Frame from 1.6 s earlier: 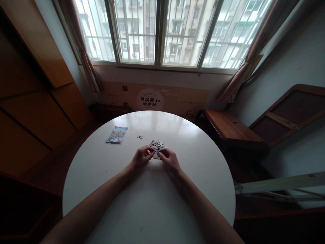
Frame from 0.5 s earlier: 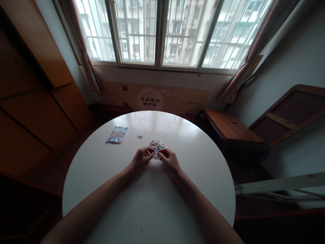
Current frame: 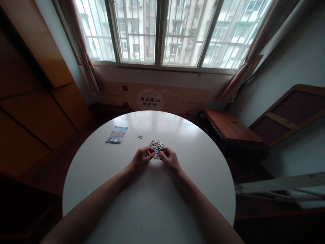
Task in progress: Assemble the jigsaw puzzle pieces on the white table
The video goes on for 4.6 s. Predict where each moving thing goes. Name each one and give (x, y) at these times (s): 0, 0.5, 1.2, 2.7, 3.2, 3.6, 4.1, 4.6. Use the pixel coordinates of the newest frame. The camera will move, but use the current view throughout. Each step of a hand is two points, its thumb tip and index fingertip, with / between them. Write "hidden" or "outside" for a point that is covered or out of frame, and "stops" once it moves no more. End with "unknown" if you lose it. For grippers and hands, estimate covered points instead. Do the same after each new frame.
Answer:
dark blue jigsaw piece: (159, 152) (158, 152) (158, 153) (158, 152) (158, 152) (158, 153) (159, 152) (172, 146)
right hand: (160, 152)/(159, 152) (159, 154)/(159, 153) (159, 153)/(159, 152) (159, 153)/(159, 152) (159, 153)/(159, 152) (159, 153)/(160, 153) (161, 152)/(160, 152) (174, 147)/(174, 148)

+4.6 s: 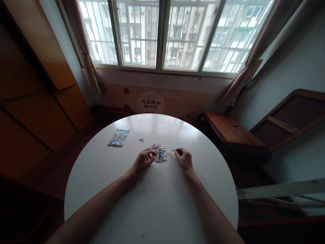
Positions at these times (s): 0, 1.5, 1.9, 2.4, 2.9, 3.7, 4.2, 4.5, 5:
dark blue jigsaw piece: (173, 150) (169, 141) hidden hidden hidden hidden (168, 136) stops
right hand: (175, 151)/(175, 152) (170, 146)/(169, 142) (164, 140)/(168, 137) (163, 141)/(168, 136) unknown

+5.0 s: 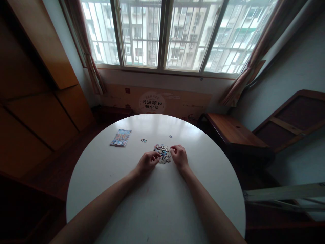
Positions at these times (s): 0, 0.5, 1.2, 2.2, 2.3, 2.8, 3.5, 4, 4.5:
light blue jigsaw piece: hidden hidden (173, 148) (163, 153) (163, 153) (163, 155) stops
right hand: (173, 149)/(170, 149) (167, 151)/(166, 147) (174, 148)/(172, 148) (164, 154)/(161, 150) (164, 154)/(161, 150) (164, 153)/(162, 151) (162, 157)/(163, 154) stops

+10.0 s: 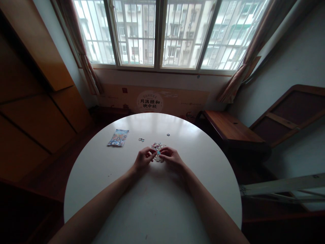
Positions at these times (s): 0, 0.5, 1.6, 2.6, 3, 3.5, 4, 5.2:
small multicolored jigsaw piece: (157, 153) (156, 153) (157, 153) (156, 153) (156, 154) (156, 153) (156, 153) (140, 145)
light blue jigsaw piece: (159, 153) (158, 153) (159, 153) (158, 153) (158, 153) (158, 153) (158, 153) (142, 144)
left hand: (158, 154)/(156, 154) (157, 154)/(157, 154) (157, 155)/(156, 154) (158, 155)/(156, 155) (158, 155)/(156, 155) (158, 155)/(156, 155) (157, 155)/(156, 155) (142, 145)/(141, 146)
right hand: (160, 156)/(160, 153) (160, 156)/(160, 153) (159, 156)/(160, 153) (160, 156)/(160, 152) (160, 156)/(160, 152) (160, 156)/(159, 152) (160, 156)/(159, 152) (175, 148)/(172, 147)

